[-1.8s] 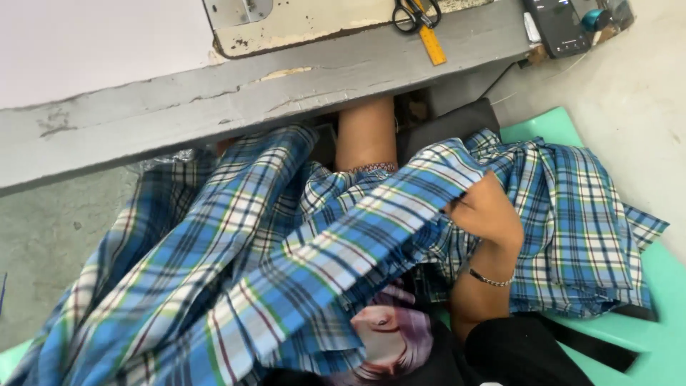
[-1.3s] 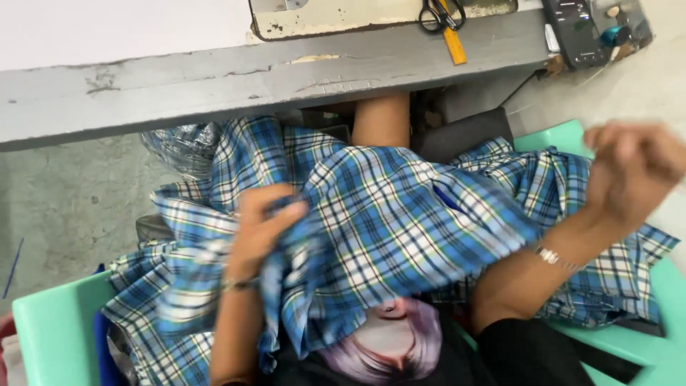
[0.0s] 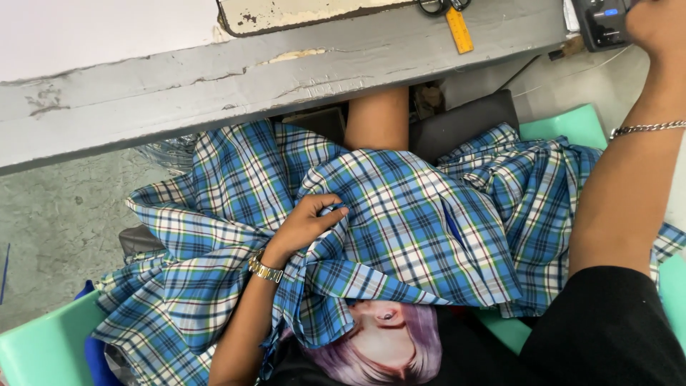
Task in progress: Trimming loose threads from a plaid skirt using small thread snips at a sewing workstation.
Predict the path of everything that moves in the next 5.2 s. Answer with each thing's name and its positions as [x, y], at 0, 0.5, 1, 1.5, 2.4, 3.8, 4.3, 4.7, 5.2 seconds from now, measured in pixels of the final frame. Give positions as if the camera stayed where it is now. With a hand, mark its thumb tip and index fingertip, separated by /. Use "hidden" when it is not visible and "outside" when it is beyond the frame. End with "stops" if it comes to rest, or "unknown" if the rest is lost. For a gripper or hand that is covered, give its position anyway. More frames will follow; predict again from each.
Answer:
blue plaid skirt: [327, 231] [325, 231] [325, 229] [324, 229] [324, 227] [298, 250] [225, 281] [217, 250] [208, 215]
red-handled thread snips: hidden hidden hidden hidden hidden [394, 257] [418, 220] [435, 195] [454, 166]
left hand: [346, 210]/[343, 221] [346, 209]/[343, 221] [343, 208]/[341, 220] [344, 207]/[341, 220] [348, 203]/[327, 219] [157, 218]/[163, 214] unknown

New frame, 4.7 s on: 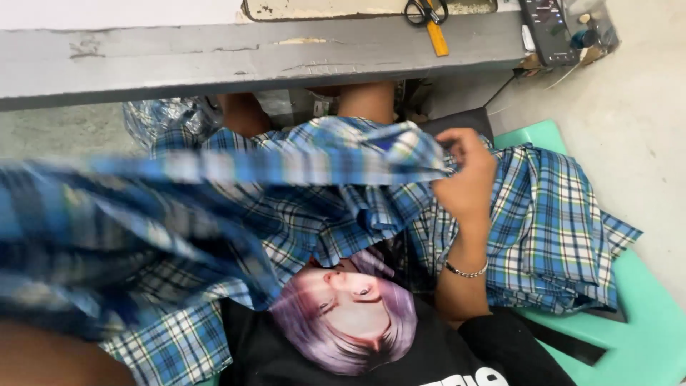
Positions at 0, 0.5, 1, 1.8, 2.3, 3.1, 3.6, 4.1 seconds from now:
blue plaid skirt: [214, 209] [209, 183] [210, 193] [247, 216] [298, 194] [260, 204] [312, 207] [318, 194]
red-handled thread snips: [414, 173] [432, 153] [431, 213] [508, 206] [453, 207] [365, 208] [467, 264] [492, 191]
right hand: [427, 165]/[435, 140] [408, 168]/[407, 144] [402, 211]/[393, 203] [464, 209]/[477, 201] [586, 150]/[600, 160] [330, 233]/[325, 160] [418, 273]/[428, 259] [456, 180]/[470, 202]

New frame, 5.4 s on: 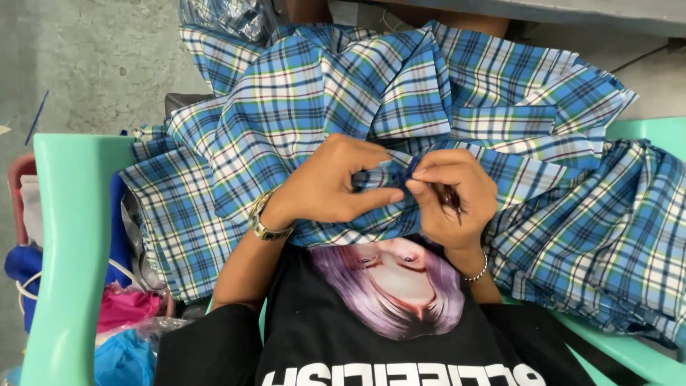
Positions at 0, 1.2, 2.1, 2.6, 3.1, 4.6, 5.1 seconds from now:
blue plaid skirt: [375, 123] [359, 131] [398, 151] [389, 151] [259, 88] [281, 126] [279, 126]
red-handled thread snips: [451, 200] [411, 167] [346, 230] [340, 237] [545, 138] [519, 168] [492, 173]
left hand: [397, 194]/[372, 193] [347, 275]/[353, 273] [416, 135]/[408, 80] [398, 111]/[392, 103] [179, 131]/[55, 154] [454, 157]/[456, 153] [452, 158]/[438, 173]
right hand: [406, 174]/[412, 172] [385, 172]/[373, 182] [337, 230]/[321, 217] [342, 236]/[322, 235] [513, 104]/[479, 110] [506, 158]/[534, 130] [470, 164]/[496, 142]

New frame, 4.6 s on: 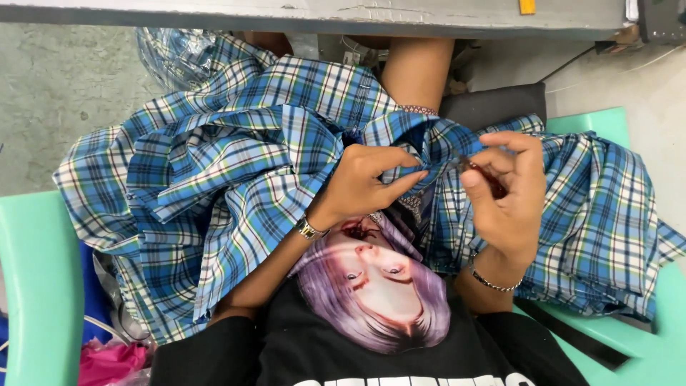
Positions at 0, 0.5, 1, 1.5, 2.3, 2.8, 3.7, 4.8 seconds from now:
blue plaid skirt: [252, 161] [250, 161] [249, 160] [251, 160] [248, 160] [247, 161] [257, 160] [238, 168]
red-handled thread snips: [482, 175] [459, 182] [442, 178] [437, 174] [439, 178] [455, 184] [521, 228] [449, 169]
left hand: [422, 171]/[423, 167] [420, 173]/[409, 188] [408, 161]/[393, 184] [405, 160]/[392, 182] [403, 162]/[389, 183] [414, 173]/[399, 183] [409, 180]/[393, 187] [394, 176]/[400, 171]
right hand: [469, 167]/[490, 139] [437, 176]/[458, 153] [429, 173]/[443, 154] [424, 166]/[437, 151] [423, 167]/[437, 150] [414, 191]/[427, 163] [478, 225]/[492, 229] [437, 182]/[435, 158]

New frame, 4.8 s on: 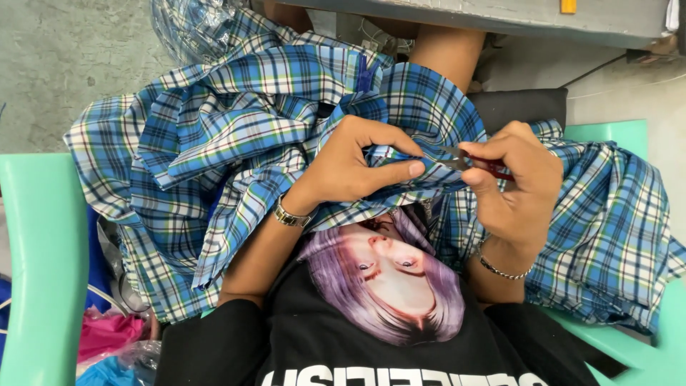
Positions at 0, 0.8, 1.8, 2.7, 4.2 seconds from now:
blue plaid skirt: [263, 145] [263, 144] [265, 144] [260, 159] [259, 154]
red-handled thread snips: [479, 165] [467, 179] [459, 177] [476, 168] [447, 175]
left hand: [424, 166]/[428, 162] [431, 180]/[437, 168] [428, 182]/[428, 172] [389, 146]/[393, 152] [408, 178]/[411, 172]
right hand: [468, 176]/[464, 152] [448, 184]/[456, 164] [437, 176]/[445, 165] [447, 160]/[457, 177] [427, 178]/[435, 172]

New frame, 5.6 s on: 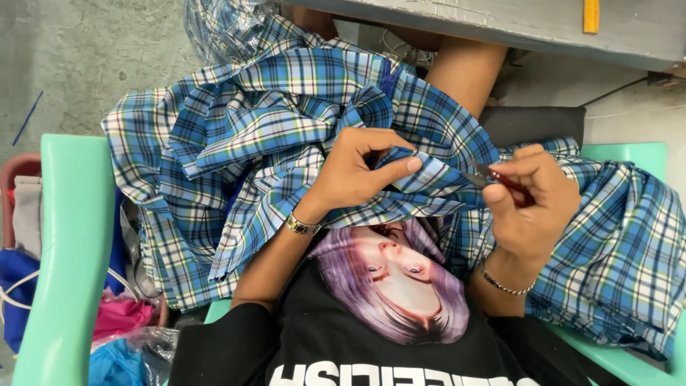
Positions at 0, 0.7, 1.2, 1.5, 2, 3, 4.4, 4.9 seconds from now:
blue plaid skirt: [284, 148] [281, 148] [282, 149] [281, 149] [283, 142] [306, 157] [340, 174] [318, 164]
red-handled thread snips: [501, 182] [469, 178] [463, 176] [459, 175] [453, 191] [404, 243] [522, 204] [493, 170]
left hand: [421, 160]/[416, 167] [418, 155]/[431, 151] [418, 157]/[430, 153] [418, 157]/[428, 153] [355, 156]/[352, 120] [376, 115]/[412, 128] [407, 121]/[412, 112] [444, 157]/[448, 150]
right hand: [492, 193]/[496, 175] [448, 176]/[465, 165] [439, 169]/[459, 162] [437, 173]/[456, 163] [419, 203]/[450, 149] [405, 228]/[390, 235] [503, 194]/[493, 195] [498, 175]/[478, 165]

